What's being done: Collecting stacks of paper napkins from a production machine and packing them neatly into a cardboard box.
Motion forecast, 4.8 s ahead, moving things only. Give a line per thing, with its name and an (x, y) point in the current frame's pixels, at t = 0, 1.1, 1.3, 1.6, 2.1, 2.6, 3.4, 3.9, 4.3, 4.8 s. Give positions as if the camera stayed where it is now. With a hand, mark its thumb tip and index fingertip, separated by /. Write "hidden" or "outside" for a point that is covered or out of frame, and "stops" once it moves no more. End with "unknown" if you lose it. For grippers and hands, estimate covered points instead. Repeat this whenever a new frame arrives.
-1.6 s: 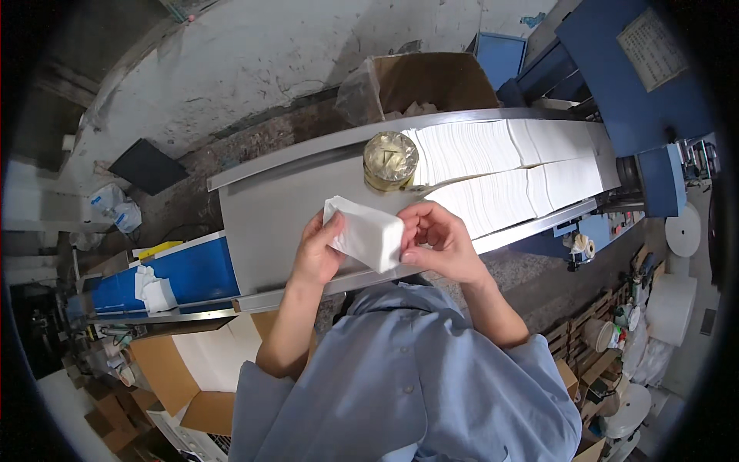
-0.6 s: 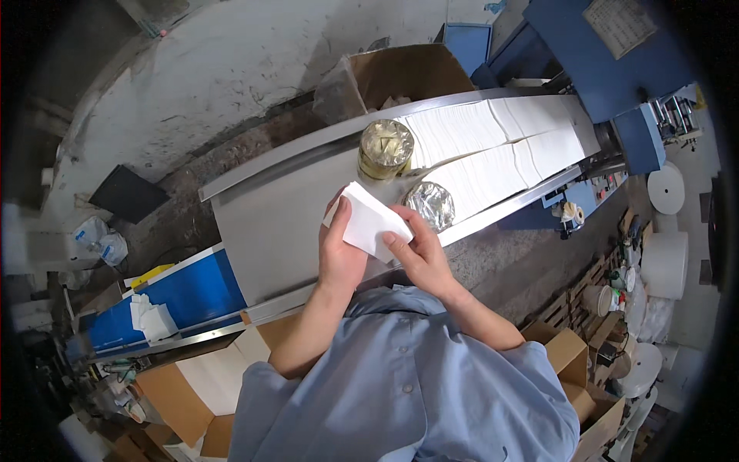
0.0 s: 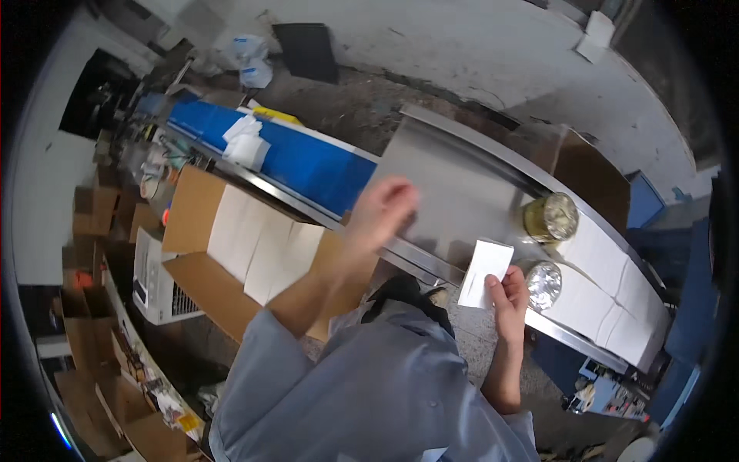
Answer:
small bundle of white napkins: (485, 274) (438, 255) (430, 249) (421, 247) (397, 253) (404, 254) (430, 233) (480, 264) (482, 270) (484, 251)
single folded white napkin: hidden hidden hidden hidden hidden hidden (408, 176) (489, 222) (493, 231) hidden
left hand: (416, 197)/(414, 188) (232, 138)/(228, 136) (258, 149)/(254, 145) (259, 154)/(262, 149) (247, 153)/(248, 147) (264, 149)/(264, 143) (391, 165)/(402, 171) (471, 218)/(476, 226) (478, 225)/(480, 228) (483, 240)/(486, 221)
right hand: (490, 278)/(493, 272) (438, 252)/(450, 250) (431, 247)/(441, 246) (422, 246)/(432, 243) (398, 256)/(412, 250) (402, 261)/(416, 259) (436, 245)/(442, 230) (488, 280)/(493, 263) (483, 287)/(489, 272) (491, 257)/(503, 252)

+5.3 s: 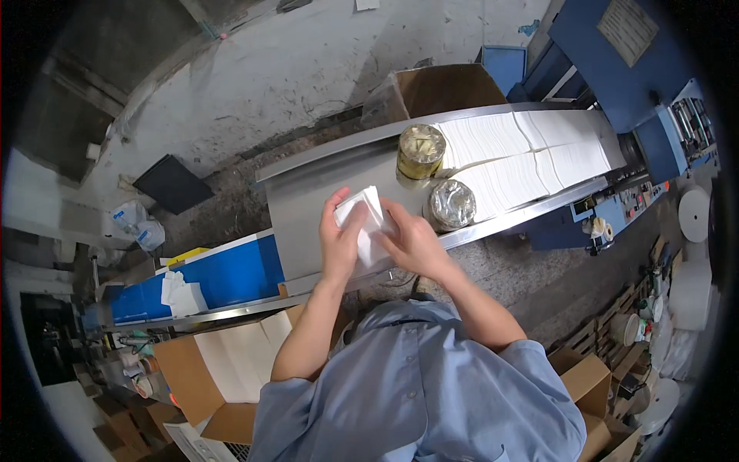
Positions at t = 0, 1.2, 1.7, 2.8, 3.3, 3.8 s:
small bundle of white napkins: (366, 225) (458, 215) (460, 232) (415, 199) (400, 195) (412, 211)
silver tape-wrapped cylindrical weight: (450, 204) (450, 204) (436, 207) (337, 226) stops
left hand: (362, 206)/(350, 190) (427, 228)/(407, 188) (433, 231)/(439, 179) (407, 207)/(386, 183) (403, 212)/(389, 205) (413, 201)/(390, 196)
right hand: (381, 233)/(381, 206) (466, 218)/(460, 208) (466, 235)/(462, 229) (423, 220)/(424, 206) (423, 228)/(433, 200) (442, 242)/(447, 232)

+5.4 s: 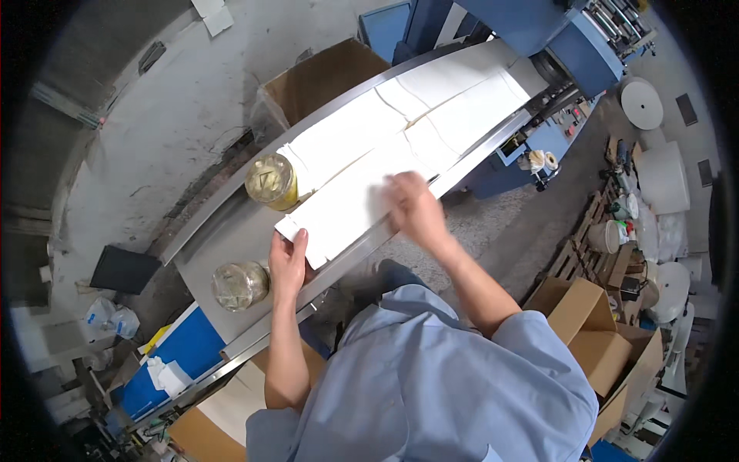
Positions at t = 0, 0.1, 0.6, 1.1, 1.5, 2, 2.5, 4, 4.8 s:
long stack of white napkins: (360, 199) (360, 199) (360, 199) (360, 199) (360, 199) (360, 199) (360, 199) (336, 215) (347, 209)
left hand: (302, 228)/(296, 222) (305, 229)/(294, 219) (305, 230)/(294, 223) (304, 232)/(291, 221) (296, 236)/(281, 227) (288, 245)/(265, 242) (295, 244)/(279, 235) (274, 253)/(259, 247) (301, 232)/(280, 233)
right hand: (384, 205)/(384, 186) (424, 169)/(426, 159) (407, 159)/(414, 158) (404, 164)/(402, 138) (416, 161)/(424, 155) (445, 155)/(450, 151) (454, 175)/(457, 163) (384, 183)/(404, 144) (370, 190)/(401, 149)

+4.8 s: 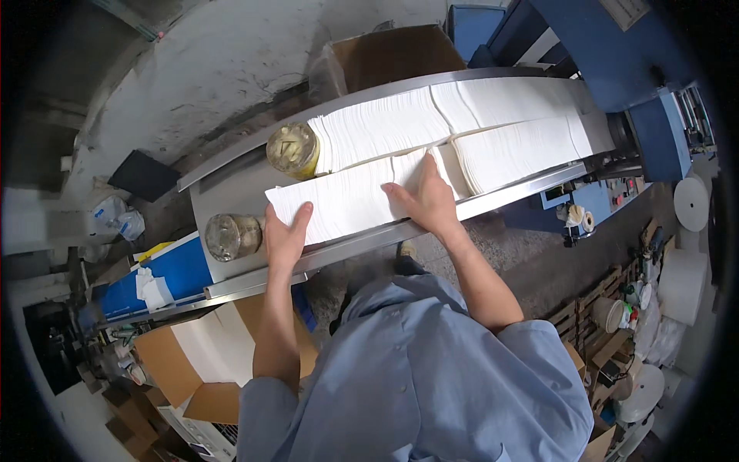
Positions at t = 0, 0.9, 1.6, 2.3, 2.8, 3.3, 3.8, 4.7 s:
long stack of white napkins: (352, 200) (229, 317) (201, 360) (217, 353) stops
left hand: (305, 205)/(286, 199) (223, 350)/(196, 352) (207, 379)/(212, 386) (229, 371)/(232, 383) (234, 373)/(233, 384) (225, 359)/(219, 370) (200, 331)/(200, 332) (203, 331)/(202, 332)
right hand: (384, 186)/(431, 153) (261, 292)/(250, 233) (186, 339)/(171, 325) (208, 330)/(192, 318) (222, 336)/(208, 328) (205, 325)/(194, 319) (204, 324)/(197, 320) (205, 325)/(204, 325)

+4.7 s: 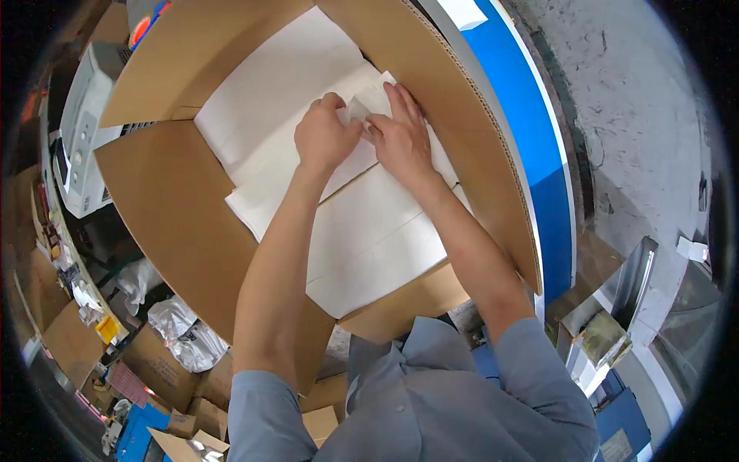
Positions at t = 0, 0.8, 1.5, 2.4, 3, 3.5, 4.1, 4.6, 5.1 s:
silver tape-wrapped cylindrical weight: (602, 337) (602, 337) (602, 337) (602, 337) (602, 337) (602, 337) (602, 337) (599, 316) (574, 405)
long stack of white napkins: (309, 159) (324, 155) (327, 147) stops
left hand: (355, 120)/(339, 107) (351, 92)/(346, 109) (299, 219)/(264, 217) (443, 321)/(444, 302) (572, 368)/(566, 352) (583, 370)/(579, 358) (588, 381)/(582, 365) (595, 330)/(625, 290) (563, 410)/(582, 388)
right hand: (374, 128)/(371, 120) (369, 142)/(367, 120) (395, 195)/(408, 164) (477, 377)/(490, 360) (494, 398)/(501, 389) (513, 411)/(518, 404) (566, 393)/(575, 385) (564, 391)/(572, 384) (570, 410)/(575, 405)

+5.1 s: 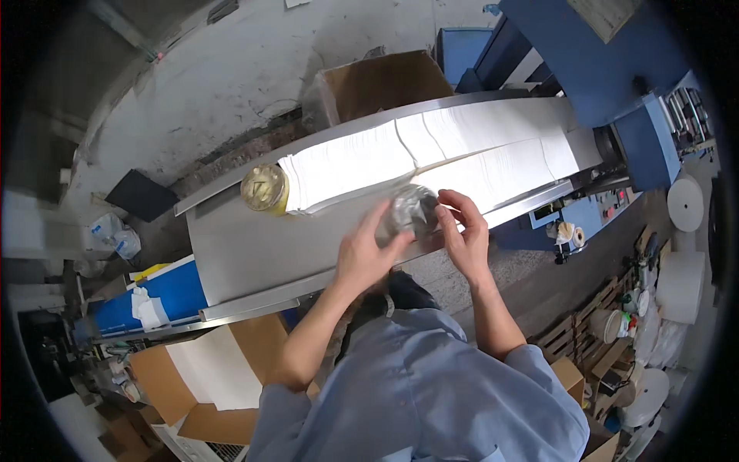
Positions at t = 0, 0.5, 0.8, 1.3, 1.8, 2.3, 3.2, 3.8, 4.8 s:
silver tape-wrapped cylindrical weight: (411, 213) (432, 202) stops
long stack of white napkins: (348, 163) (348, 163) (348, 163) (348, 163) (348, 163) (348, 163) (339, 176) (338, 175) (333, 179)
left hand: (410, 240)/(384, 203) (410, 164)/(407, 164) (404, 159)/(402, 157) (405, 164)/(399, 162) (413, 164)/(409, 160) (412, 168)/(408, 166) (404, 151)/(396, 154) (401, 159)/(386, 168) (387, 176)/(387, 176)
right hand: (441, 207)/(443, 191) (442, 197)/(440, 188) (437, 162)/(434, 157) (415, 163)/(417, 158) (421, 162)/(421, 160) (423, 163)/(424, 161) (418, 162)/(427, 160) (422, 162)/(425, 159) (412, 164)/(410, 141)

